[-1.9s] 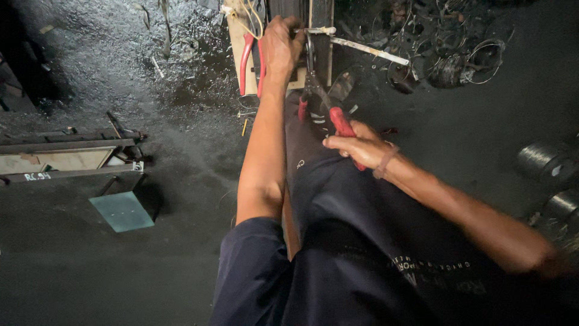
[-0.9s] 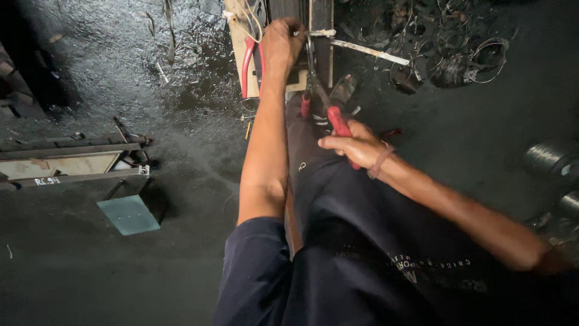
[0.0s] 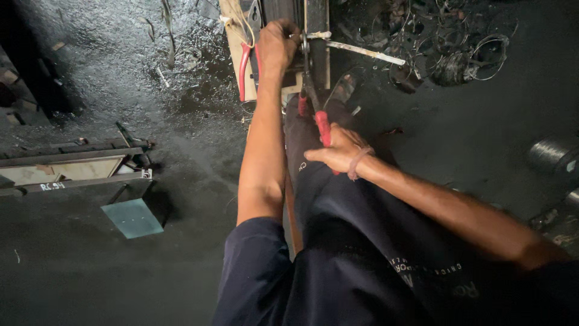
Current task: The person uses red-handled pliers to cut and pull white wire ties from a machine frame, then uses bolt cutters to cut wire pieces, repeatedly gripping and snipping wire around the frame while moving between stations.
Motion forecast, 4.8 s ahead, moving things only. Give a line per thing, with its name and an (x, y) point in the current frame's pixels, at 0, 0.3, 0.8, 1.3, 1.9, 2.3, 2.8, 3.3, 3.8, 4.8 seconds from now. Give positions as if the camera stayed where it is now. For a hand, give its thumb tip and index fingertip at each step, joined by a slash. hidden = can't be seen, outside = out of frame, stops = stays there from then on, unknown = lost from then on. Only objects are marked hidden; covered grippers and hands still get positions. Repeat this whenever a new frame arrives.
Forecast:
red-handled bolt cutters: (310, 92) (311, 90) (312, 91) (320, 91) (325, 88) (318, 97) (314, 98) stops
left hand: (298, 34)/(294, 29) (298, 32)/(296, 28) (304, 119)/(294, 108) (310, 118)/(296, 108) (320, 102)/(314, 93) (320, 112)/(310, 103) (316, 113)/(306, 103) (311, 114)/(303, 106) (308, 113)/(301, 105) (315, 115)/(308, 105)
right hand: (308, 154)/(327, 143) (309, 155)/(327, 142) (313, 151)/(332, 148) (316, 147)/(331, 149) (321, 158)/(338, 143) (310, 165)/(329, 150) (313, 165)/(330, 153) (315, 158)/(329, 153) (320, 155)/(331, 152) (311, 163)/(327, 151)

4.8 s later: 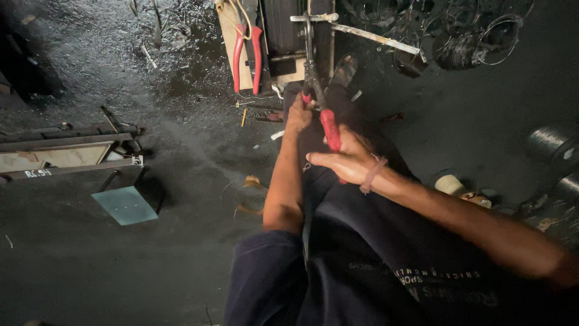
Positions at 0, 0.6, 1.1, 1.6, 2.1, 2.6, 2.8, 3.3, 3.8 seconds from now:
red-handled bolt cutters: (314, 85) (310, 84) (306, 85) (304, 85) (304, 86) (308, 96) (323, 114) (405, 119) (430, 107)
left hand: (314, 100)/(306, 89) (305, 108)/(298, 98) (298, 111)/(290, 104) (294, 118)/(298, 117) (294, 129)/(305, 130) (312, 140)/(317, 137) (313, 155)/(318, 157) (281, 20)/(278, 10) (301, 113)/(295, 111)
right hand: (311, 157)/(328, 143) (309, 154)/(322, 143) (296, 161)/(310, 148) (294, 166)/(310, 147) (299, 150)/(298, 141) (299, 147)/(303, 142) (356, 167)/(350, 154) (438, 176)/(433, 162) (453, 155)/(446, 142)

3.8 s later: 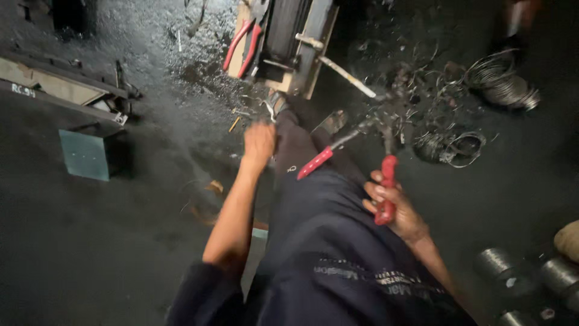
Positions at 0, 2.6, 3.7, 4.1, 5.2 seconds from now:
red-handled pliers: (248, 38) (248, 38) (243, 65) (367, 90) (358, 55)
right hand: (379, 191)/(379, 181) (349, 196)/(354, 193) (338, 137)/(346, 128) (356, 101)/(358, 102) (370, 84)/(380, 50)

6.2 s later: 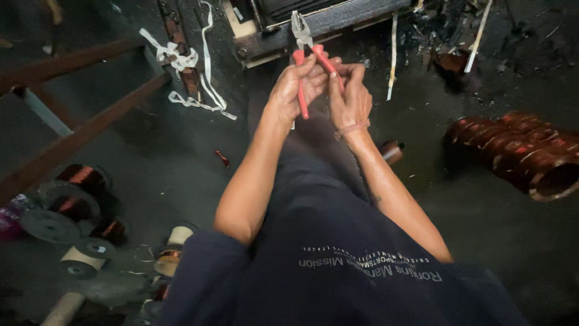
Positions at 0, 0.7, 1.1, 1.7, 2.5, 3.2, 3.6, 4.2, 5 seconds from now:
red-handled pliers: (309, 56) (331, 58) (336, 58) (333, 49) (294, 74) (296, 58) (299, 60) (274, 84) (357, 40)
left hand: (312, 55)/(324, 53) (343, 51)/(344, 51) (350, 49)/(350, 48) (334, 38)/(331, 38) (292, 80)/(291, 79) (286, 70)/(281, 62) (289, 81)/(282, 59) (271, 108)/(269, 77) (380, 69)/(367, 28)
right hand: (334, 74)/(345, 69) (372, 54)/(350, 81) (364, 70)/(366, 75) (349, 49)/(349, 58) (276, 69)/(295, 73) (276, 38)/(272, 54) (273, 45)/(283, 57) (263, 67)/(263, 72) (379, 18)/(369, 28)

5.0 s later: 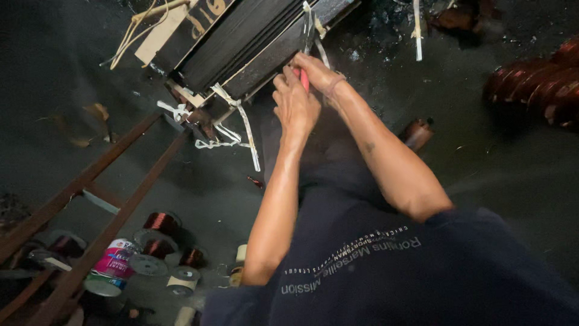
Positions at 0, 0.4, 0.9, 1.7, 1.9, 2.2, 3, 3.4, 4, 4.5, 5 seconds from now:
red-handled pliers: (305, 59) (305, 65) (308, 61) (314, 53) (314, 55) (312, 55) (297, 68) (306, 108) (382, 19) outside outside
left hand: (310, 94)/(285, 64) (313, 101)/(285, 69) (321, 96)/(288, 66) (326, 84)/(297, 58) (323, 80)/(303, 61) (321, 82)/(307, 68) (308, 94)/(300, 78) (310, 138)/(301, 111) (381, 65)/(353, 19) (416, 47)/(375, 2) (406, 34)/(375, 18)
right hand: (287, 55)/(284, 66) (289, 60)/(286, 67) (293, 60)/(291, 68) (299, 53)/(305, 68) (295, 55)/(303, 59) (289, 56)/(295, 64) (279, 60)/(291, 62) (288, 107)/(289, 114) (361, 9)/(352, 20) outside (359, 8)/(374, 14)

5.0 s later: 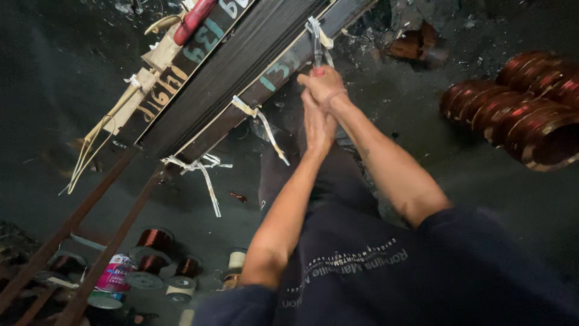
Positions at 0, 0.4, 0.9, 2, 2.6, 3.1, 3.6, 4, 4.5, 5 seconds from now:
red-handled pliers: (318, 65) (318, 63) (315, 65) (278, 115) (231, 118) (223, 112) (235, 136) (216, 138) (226, 140) (227, 138)
left hand: (335, 98)/(309, 83) (326, 89)/(315, 78) (320, 97)/(305, 76) (271, 133)/(277, 127) (259, 148)/(260, 142) (201, 152)/(196, 148) (194, 143)/(193, 140) (191, 135)/(189, 135) (191, 138)/(194, 131) (191, 130)/(198, 129)
right hand: (295, 76)/(309, 79) (294, 71)/(308, 74) (290, 68)/(295, 71) (284, 127)/(286, 109) (240, 129)/(220, 113) (227, 120)/(208, 105) (229, 154)/(233, 132) (213, 153)/(211, 128) (217, 157)/(222, 136) (224, 160)/(226, 143)

